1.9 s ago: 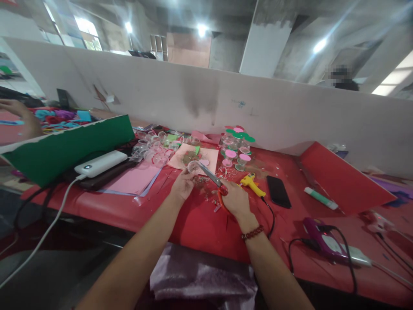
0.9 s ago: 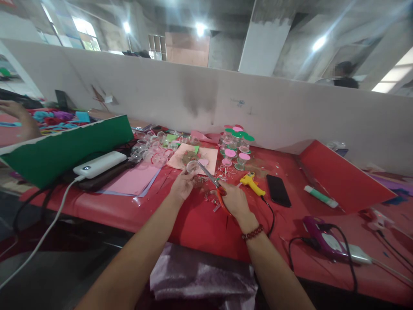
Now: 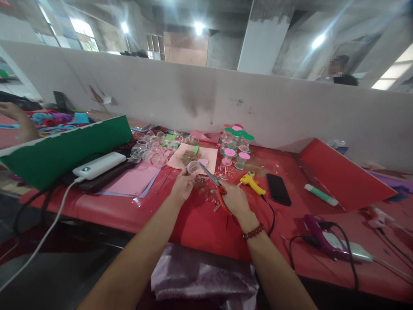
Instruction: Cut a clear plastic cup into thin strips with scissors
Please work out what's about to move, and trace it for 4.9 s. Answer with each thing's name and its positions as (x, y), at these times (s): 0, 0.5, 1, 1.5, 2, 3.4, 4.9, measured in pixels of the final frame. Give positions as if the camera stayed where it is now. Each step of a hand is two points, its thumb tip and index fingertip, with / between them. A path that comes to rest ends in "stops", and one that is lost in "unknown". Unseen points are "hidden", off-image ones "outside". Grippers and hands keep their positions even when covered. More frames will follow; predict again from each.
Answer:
right hand: (218, 189)/(218, 186) (217, 189)/(219, 183) (217, 189)/(219, 183) (218, 186)/(222, 178) stops

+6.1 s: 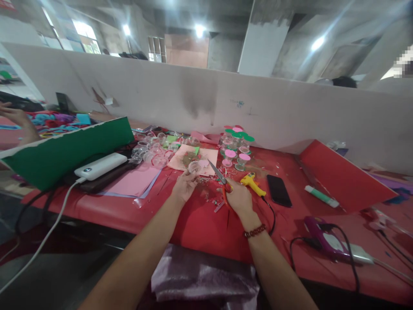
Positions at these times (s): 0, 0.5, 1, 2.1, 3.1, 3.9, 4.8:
small clear plastic cup: (194, 168) (196, 169) (200, 173) (194, 178) (193, 175) (194, 171) (194, 169)
left hand: (196, 175)/(194, 164) (196, 173)/(197, 167) (202, 179)/(201, 167) (197, 173)/(194, 173) (197, 175)/(194, 170) (196, 171)/(194, 166) (196, 171)/(194, 165)

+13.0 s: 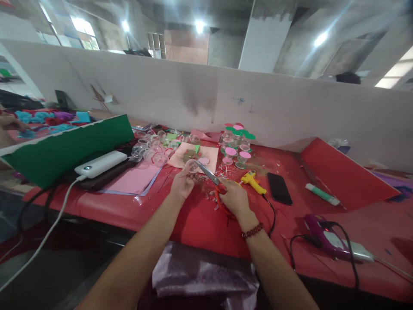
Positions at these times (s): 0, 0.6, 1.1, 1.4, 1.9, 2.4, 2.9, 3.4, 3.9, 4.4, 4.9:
scissors with red and yellow handles: (218, 183) (218, 184) (222, 180) (218, 182) (219, 182) (218, 183) (219, 183) (217, 184) (220, 182) (221, 182) (227, 179)
right hand: (219, 189)/(218, 180) (219, 190)/(218, 180) (218, 186)/(221, 176) (218, 189)/(219, 178) (219, 189)/(218, 178) (217, 189)/(218, 179) (218, 189)/(219, 178) (214, 191)/(216, 180) (218, 188)/(218, 179) (221, 187)/(221, 177) (226, 184)/(228, 173)

